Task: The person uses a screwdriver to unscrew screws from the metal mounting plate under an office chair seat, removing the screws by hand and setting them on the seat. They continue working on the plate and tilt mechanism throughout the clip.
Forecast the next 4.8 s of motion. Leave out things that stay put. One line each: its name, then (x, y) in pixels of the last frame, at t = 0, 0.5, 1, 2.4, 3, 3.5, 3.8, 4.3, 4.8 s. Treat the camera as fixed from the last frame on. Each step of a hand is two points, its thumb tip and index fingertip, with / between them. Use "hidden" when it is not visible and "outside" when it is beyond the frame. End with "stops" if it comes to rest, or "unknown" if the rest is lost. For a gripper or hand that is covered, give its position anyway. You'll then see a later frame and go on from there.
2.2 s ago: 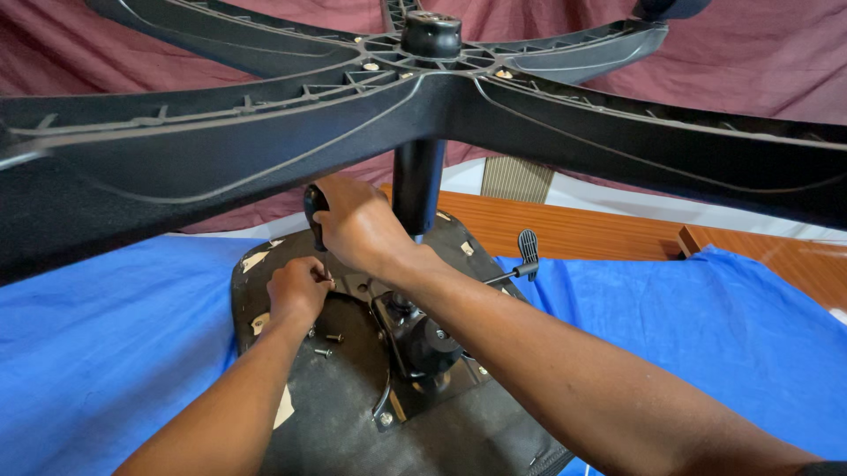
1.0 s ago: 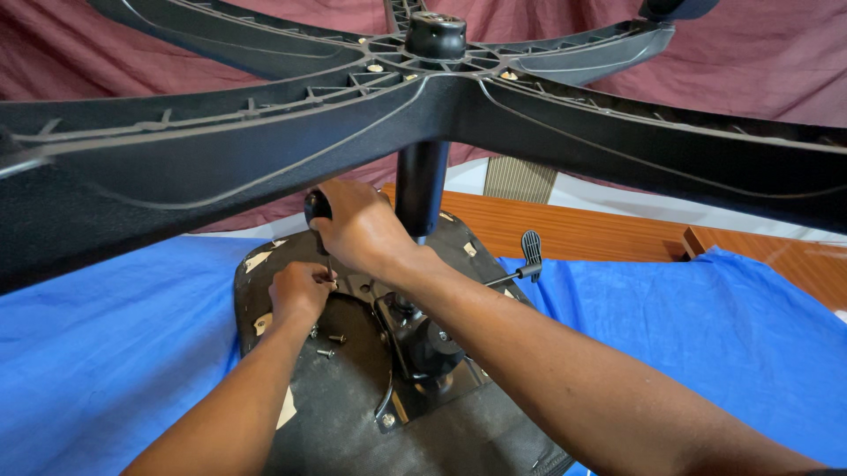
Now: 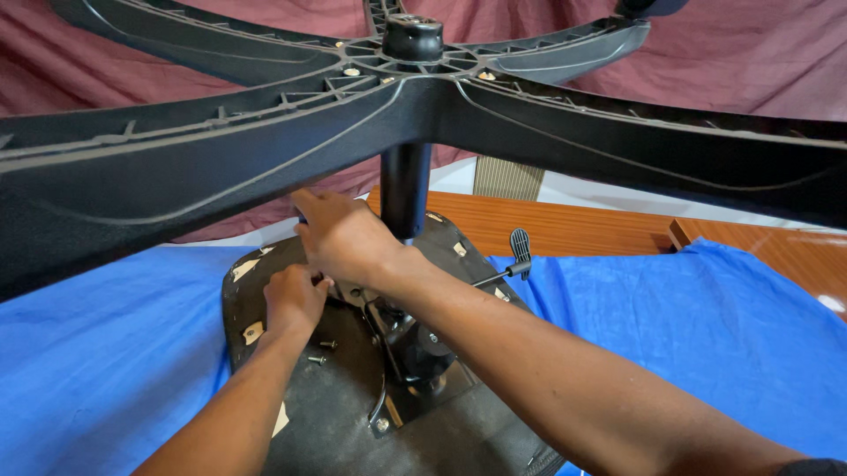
black-handled screwdriver: (312, 245) (316, 250) (317, 261) (317, 254) (313, 266) (311, 268) (311, 271) (304, 263) (313, 261)
left hand: (329, 281)/(325, 276) (326, 284)/(322, 277) (328, 283)/(325, 276) (311, 288)/(322, 272) (329, 270)/(322, 267) (327, 265)/(319, 254) (320, 270)/(316, 253) (321, 265)/(316, 243) (334, 266)/(327, 249)
right hand: (297, 232)/(303, 208) (302, 237)/(313, 217) (288, 233)/(314, 215) (296, 225)/(328, 240) (313, 237)/(308, 212) (288, 236)/(323, 222) (314, 263)/(318, 221) (317, 264)/(324, 238) (325, 254)/(337, 239)

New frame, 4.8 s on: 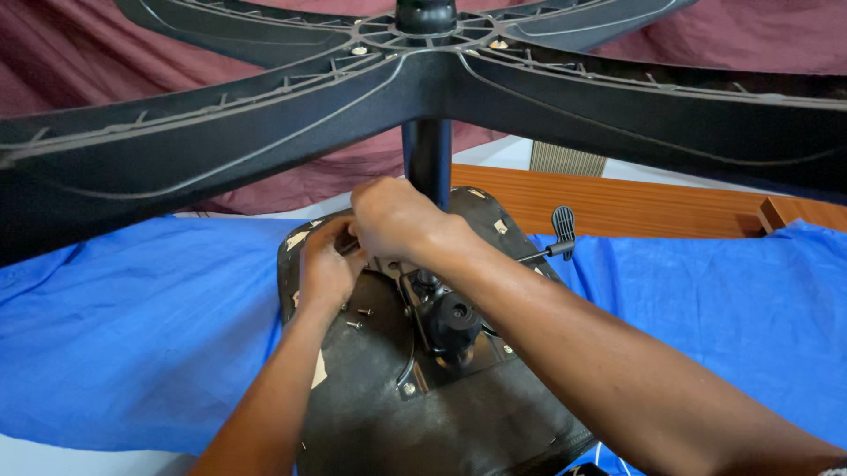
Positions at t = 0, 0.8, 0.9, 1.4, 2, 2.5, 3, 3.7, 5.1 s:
black-handled screwdriver: (349, 241) (337, 224) (336, 223) (340, 231) (342, 241) (341, 231) (340, 234) (342, 238) (335, 223)
left hand: (370, 246)/(364, 230) (364, 238)/(358, 216) (363, 237)/(359, 219) (366, 247)/(359, 227) (355, 249)/(350, 220) (332, 218)/(342, 213) (331, 216)/(348, 212) (365, 243)/(351, 216) (363, 233)/(352, 205)
right hand: (358, 234)/(370, 220) (350, 221)/(354, 207) (343, 222)/(351, 200) (339, 227)/(356, 209) (362, 242)/(365, 221) (363, 234)/(367, 216) (343, 226)/(363, 227) (355, 230)/(363, 212) (356, 224)/(360, 213)

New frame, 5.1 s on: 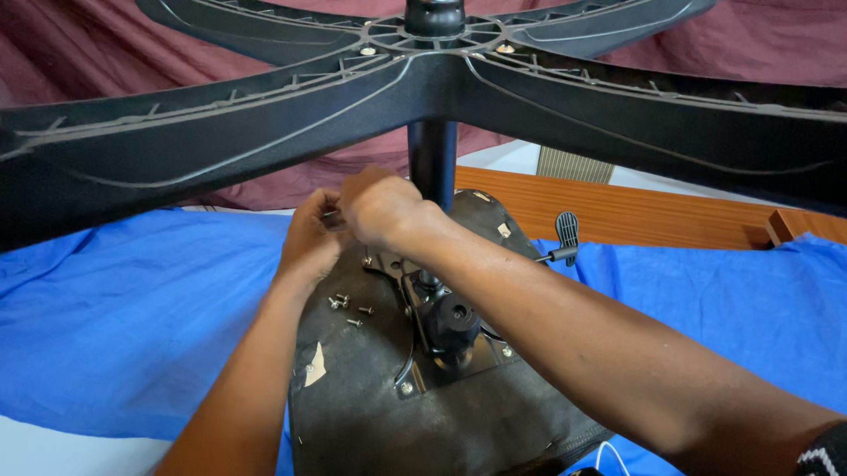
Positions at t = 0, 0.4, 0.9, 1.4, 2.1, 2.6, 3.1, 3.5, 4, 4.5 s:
left hand: (366, 230)/(355, 202) (352, 220)/(346, 201) (364, 229)/(350, 199) (363, 228)/(348, 206) (359, 227)/(347, 207) (359, 236)/(338, 208) (304, 210)/(326, 204) (315, 217)/(328, 212) (359, 231)/(344, 206) (315, 207)/(333, 200)
right hand: (359, 221)/(364, 210) (353, 224)/(359, 210) (351, 219)/(359, 214) (354, 223)/(357, 214) (348, 220)/(344, 197) (351, 222)/(351, 203) (343, 225)/(347, 207) (345, 225)/(348, 208) (350, 226)/(352, 213) (348, 230)/(352, 220)

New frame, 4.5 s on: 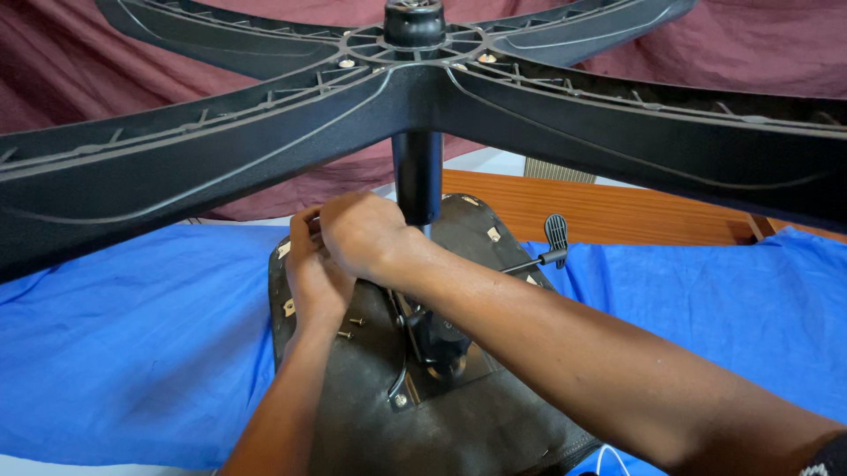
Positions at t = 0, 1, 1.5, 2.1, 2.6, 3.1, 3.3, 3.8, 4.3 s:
left hand: (303, 221)/(320, 212) (334, 220)/(334, 202) (353, 250)/(321, 194) (357, 236)/(336, 194) (319, 213)/(331, 205) (319, 222)/(324, 208) (354, 248)/(332, 212) (339, 234)/(326, 209) (317, 215)/(322, 201)

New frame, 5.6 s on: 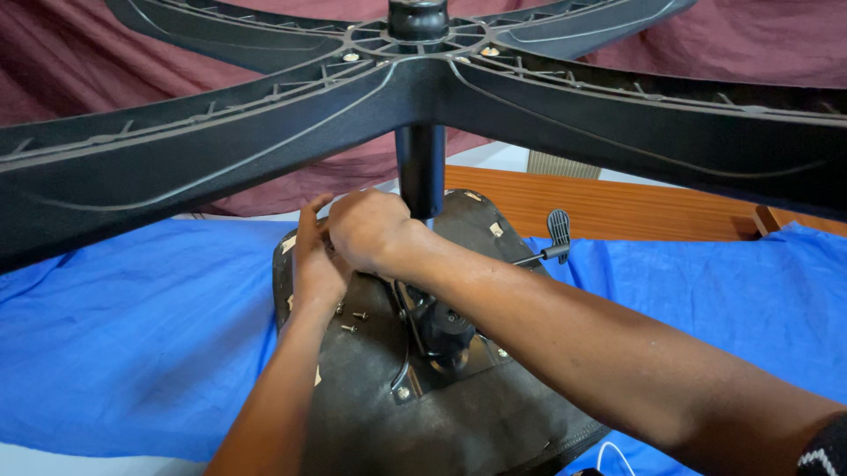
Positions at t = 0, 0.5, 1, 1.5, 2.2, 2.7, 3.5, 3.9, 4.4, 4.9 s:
black-handled screwdriver: (328, 237) (325, 237) (343, 231) (343, 229) (339, 237) (332, 248) (185, 279) (277, 317) (280, 310) (281, 323)
black office chair: (422, 279) (422, 279) (422, 279) (422, 279) (422, 279) (422, 279) (422, 279) (418, 286) (420, 282) (448, 280)
left hand: (361, 239)/(333, 198) (360, 241)/(330, 197) (362, 242)/(339, 198) (367, 241)/(350, 203) (372, 243)/(350, 202) (360, 248)/(347, 214) (196, 262)/(184, 263) (309, 310)/(290, 313) (313, 316)/(279, 310) (322, 302)/(294, 307)
right hand: (348, 238)/(350, 226) (351, 247)/(355, 229) (352, 246)/(360, 235) (345, 229)/(358, 212) (341, 231)/(357, 222) (312, 240)/(353, 230) (410, 238)/(452, 189) (393, 196)/(428, 189) (395, 232)/(433, 212) (433, 322)/(482, 285)

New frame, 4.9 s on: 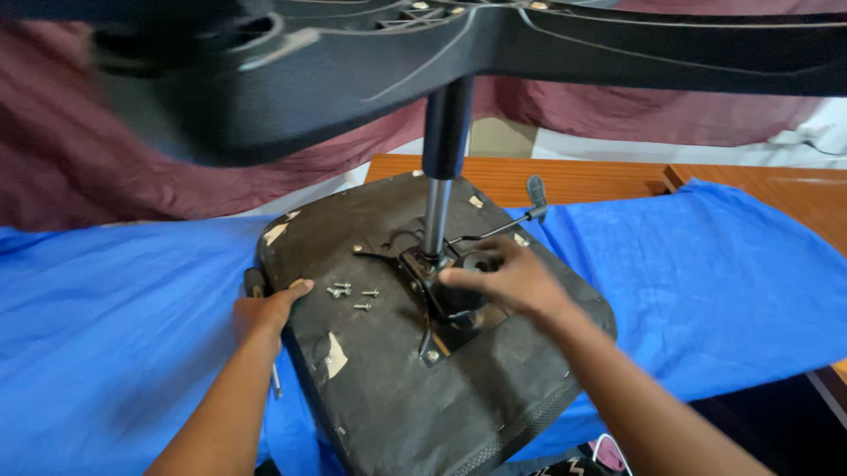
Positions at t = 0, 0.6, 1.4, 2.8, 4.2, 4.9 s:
black-handled screwdriver: (262, 317) (264, 321) (275, 338) (263, 245) (240, 319) (244, 384)
black office chair: (433, 253) (431, 250) (430, 231) (442, 238) (435, 240) (425, 245)
left hand: (307, 289)/(271, 301) (305, 286)/(278, 302) (315, 303)/(296, 319) (302, 257)/(285, 257) (285, 301)/(271, 312) (288, 351)/(276, 363)
right hand: (446, 279)/(477, 245) (446, 276)/(465, 253) (461, 246)/(470, 224) (464, 238)/(502, 232) (475, 225)/(490, 211) (462, 222)/(469, 205)

